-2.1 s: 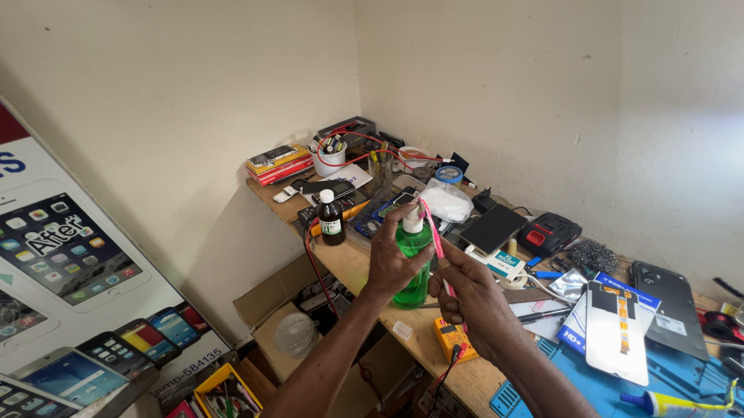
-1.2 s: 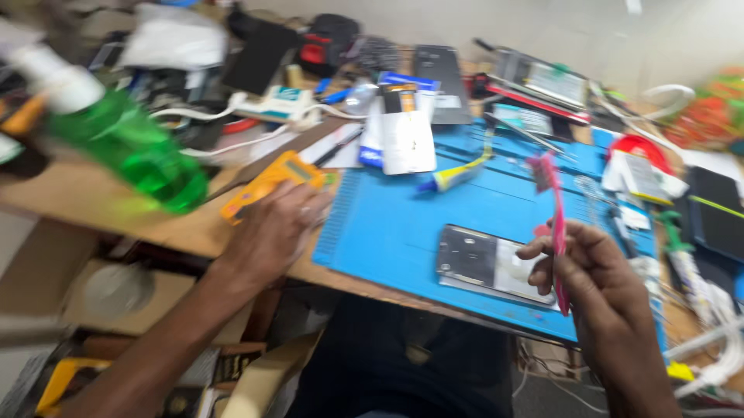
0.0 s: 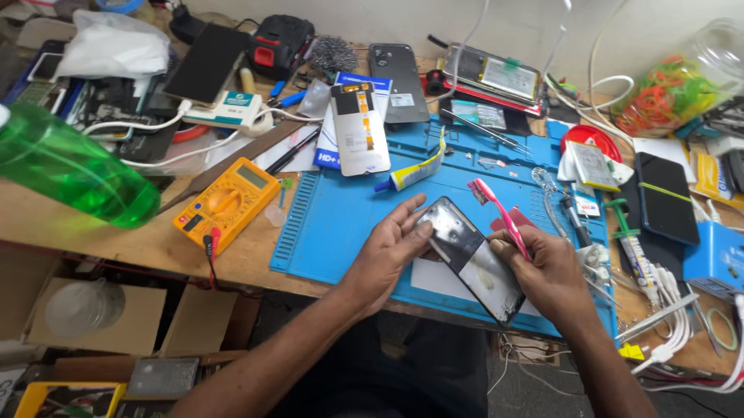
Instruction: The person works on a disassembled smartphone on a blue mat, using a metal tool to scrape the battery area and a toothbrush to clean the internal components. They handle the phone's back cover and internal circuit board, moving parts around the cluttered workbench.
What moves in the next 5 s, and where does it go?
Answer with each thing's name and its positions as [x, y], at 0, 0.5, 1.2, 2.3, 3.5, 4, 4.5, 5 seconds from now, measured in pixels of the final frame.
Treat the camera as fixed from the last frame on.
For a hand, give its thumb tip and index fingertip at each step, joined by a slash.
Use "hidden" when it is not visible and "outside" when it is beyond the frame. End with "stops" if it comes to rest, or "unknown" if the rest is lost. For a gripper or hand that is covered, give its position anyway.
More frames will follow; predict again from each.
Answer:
pink toothbrush: [509, 224] [529, 218] [509, 243] [458, 239] [465, 245] [468, 253] [469, 239] [536, 274]
disassembled smartphone frame: [472, 258] [480, 250] [399, 260] [390, 269] [389, 269] [387, 270] [390, 267] [409, 223]
left hand: [431, 227]/[426, 198] [448, 247]/[442, 189] [419, 222]/[414, 225] [417, 233]/[422, 233] [417, 231]/[417, 237] [418, 232]/[419, 234] [417, 231]/[414, 236] [426, 258]/[456, 243]
right hand: [499, 249]/[498, 244] [507, 242]/[503, 235] [513, 264]/[513, 229] [484, 275]/[459, 234] [479, 278]/[462, 236] [497, 291]/[472, 243] [503, 285]/[481, 239] [540, 311]/[545, 276]

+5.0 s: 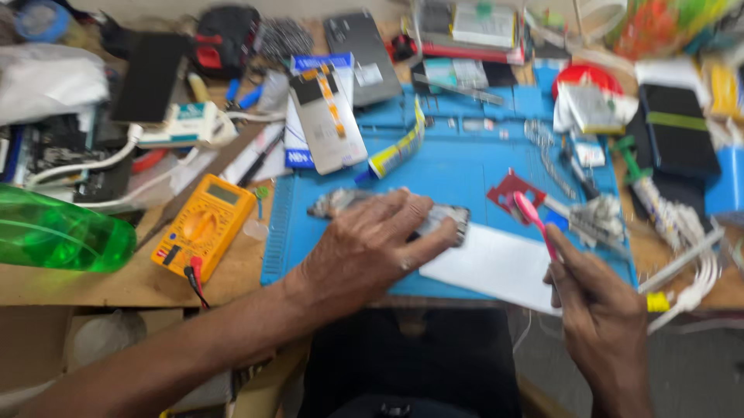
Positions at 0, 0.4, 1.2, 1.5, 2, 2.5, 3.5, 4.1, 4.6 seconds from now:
pink toothbrush: [544, 236] [547, 270] [533, 278] [567, 271] [511, 230] [495, 233] [485, 231] [500, 214] [511, 230]
disassembled smartphone frame: [393, 217] [383, 240] [384, 245] [391, 254] [402, 264] [409, 274] [408, 280] stops
phone circuit board with copper shielding: hidden [385, 229] [389, 263] [394, 277] hidden hidden hidden hidden hidden
left hand: [421, 246]/[449, 226] [405, 278]/[418, 254] [409, 291]/[425, 223] [417, 306]/[431, 232] [385, 202]/[443, 215] [382, 217]/[439, 230] [397, 222]/[447, 238] [395, 219]/[445, 236] [392, 217]/[444, 234]
right hand: [552, 274]/[554, 237] [548, 292]/[547, 254] [538, 301]/[532, 265] [568, 307]/[574, 269] [518, 253]/[516, 221] [477, 236]/[454, 206] [486, 228]/[440, 206] [484, 223]/[457, 201] [494, 234]/[461, 205]

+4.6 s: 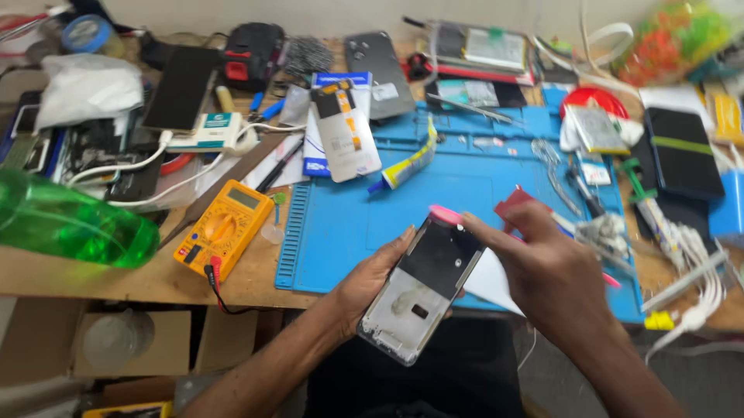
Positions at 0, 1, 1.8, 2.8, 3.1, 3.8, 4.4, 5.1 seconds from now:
pink toothbrush: [517, 244] [539, 261] [573, 230] [574, 241] [510, 235] [500, 240] [489, 223] [499, 216]
disassembled smartphone frame: [421, 289] [408, 283] [416, 250] [419, 254] [437, 251] [440, 247] [428, 244] [414, 249]
phone circuit board with copper shielding: hidden hidden [417, 248] [424, 252] [436, 249] [434, 243] [433, 234] [414, 244]
left hand: [402, 228]/[452, 245] [391, 227]/[441, 239] [421, 287]/[412, 188] [413, 293]/[404, 203] [411, 271]/[434, 186] [443, 273]/[418, 233] [431, 246]/[417, 207] [414, 244]/[418, 230]
right hand: [501, 247]/[470, 218] [520, 257]/[498, 225] [555, 268]/[564, 243] [571, 250]/[575, 236] [500, 258]/[507, 232] [489, 251]/[487, 229] [473, 240]/[472, 220] [481, 223]/[470, 208]

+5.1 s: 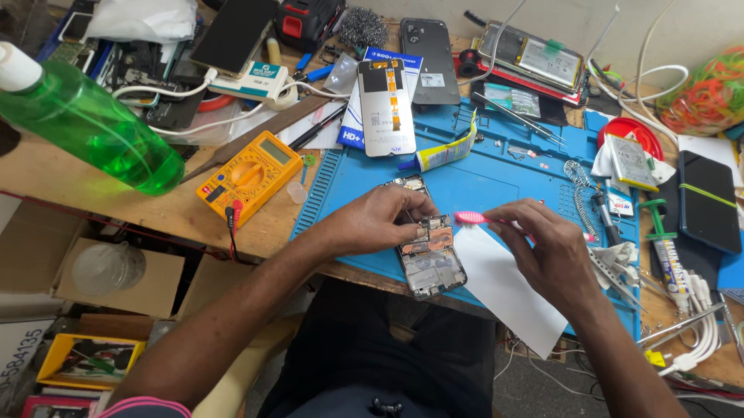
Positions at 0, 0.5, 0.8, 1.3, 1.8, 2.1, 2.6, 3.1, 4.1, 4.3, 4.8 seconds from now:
pink toothbrush: [517, 225] [502, 204] [495, 199] [505, 190] [505, 190] [512, 196] [509, 198] [502, 201] [526, 192] [511, 215] [474, 223]
left hand: [427, 235]/[433, 223] [421, 238]/[434, 225] [424, 238]/[434, 226] [425, 239]/[432, 228] [423, 243]/[433, 223] [423, 244]/[436, 224] [423, 241]/[427, 225] [425, 242]/[428, 225] [422, 242]/[432, 223] [416, 228]/[431, 220] [409, 180]/[426, 217]
right hand: [497, 229]/[490, 211] [469, 220]/[458, 211] [468, 219]/[458, 209] [476, 207]/[468, 198] [471, 212]/[460, 202] [486, 209]/[479, 196] [467, 214]/[459, 204] [469, 212]/[458, 204] [480, 201]/[473, 189] [484, 224]/[475, 213] [448, 234]/[437, 219]

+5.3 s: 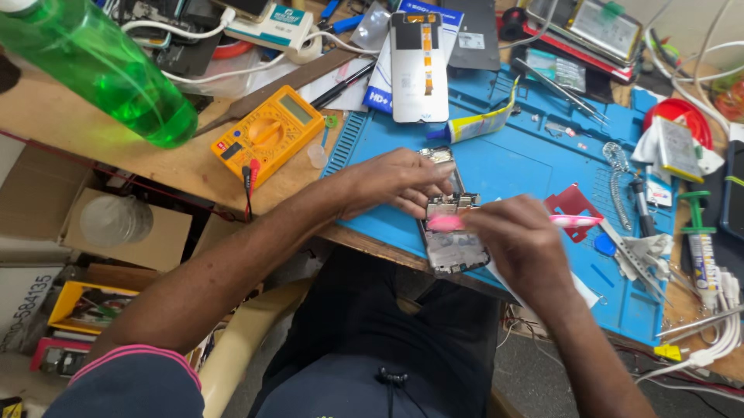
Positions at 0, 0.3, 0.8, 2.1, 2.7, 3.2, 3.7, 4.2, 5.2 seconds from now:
pink toothbrush: [511, 222] [531, 215] [555, 199] [618, 227] stops
disassembled smartphone frame: [449, 212] [446, 212] [445, 214] [444, 209] [442, 204] [446, 204] [457, 203] [480, 213] [475, 242]
phone circuit board with copper shielding: [451, 215] [448, 213] [448, 213] [451, 209] [465, 239] [474, 231] [494, 205] [519, 192] [511, 207]
yellow glue tube with blue cap: [479, 124] [479, 124] [479, 124] [479, 124] [479, 124] [479, 124] [492, 155] [497, 151] [497, 151]
left hand: [448, 160]/[449, 196] [442, 207]/[450, 199] [434, 209]/[443, 198] [430, 208]/[446, 180] [439, 243]/[465, 199] [416, 228]/[473, 177] [448, 235]/[464, 168] [490, 225]/[491, 159] [504, 179]/[496, 189]
right hand: [483, 231]/[469, 214] [511, 215]/[504, 199] [518, 196]/[513, 182] [437, 280]/[501, 221] [494, 250]/[487, 230] [486, 235]/[500, 210] [505, 202]/[518, 175] [534, 209]/[541, 181] [528, 191]/[519, 190]

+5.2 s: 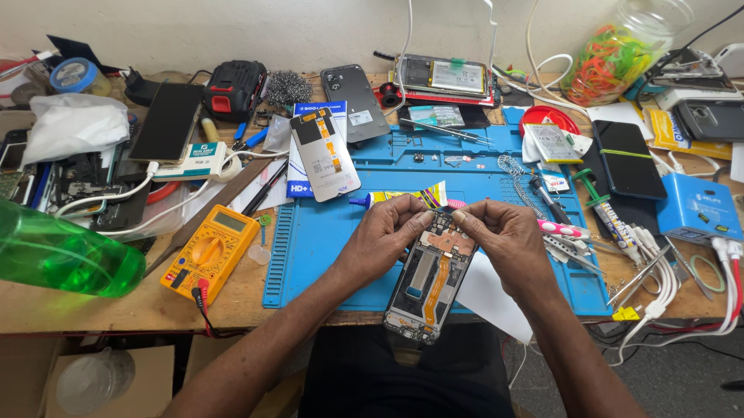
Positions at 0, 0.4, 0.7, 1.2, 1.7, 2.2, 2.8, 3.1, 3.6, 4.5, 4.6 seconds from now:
disassembled smartphone frame: [432, 276] [437, 274] [435, 269] [434, 270] [436, 278] [565, 263] [564, 274] [532, 274] [578, 288] [446, 260] [444, 262]
phone circuit board with copper shielding: [449, 235] [445, 229] [443, 223] [441, 227] [445, 235] [541, 216] [544, 225] [499, 234] [549, 232] hidden hidden
white paper sheet: [489, 296] [489, 296] [489, 296] [489, 296] [489, 296] [477, 282] [463, 286] [463, 286] [463, 284] [422, 262] [421, 261]
yellow glue tube with blue cap: [407, 196] [407, 196] [407, 196] [407, 196] [407, 196] [407, 196] [415, 203] [414, 165] [415, 183] stops
left hand: [430, 215]/[431, 224] [425, 213]/[432, 219] [419, 218]/[424, 214] [426, 225]/[428, 216] [426, 215]/[431, 221] [427, 280]/[444, 244] [393, 224]/[414, 197] [390, 176]/[418, 155] [470, 335]/[484, 327] [376, 239]/[377, 220] [368, 253]/[370, 234]
right hand: [457, 216]/[452, 217] [454, 230]/[451, 210] [480, 218]/[476, 200] [465, 228]/[461, 219] [467, 240]/[460, 229] [558, 231]/[565, 219] [554, 242]/[569, 225] [498, 253]/[511, 238] [550, 244]/[565, 220] [419, 272]/[397, 240] [418, 280]/[395, 247]

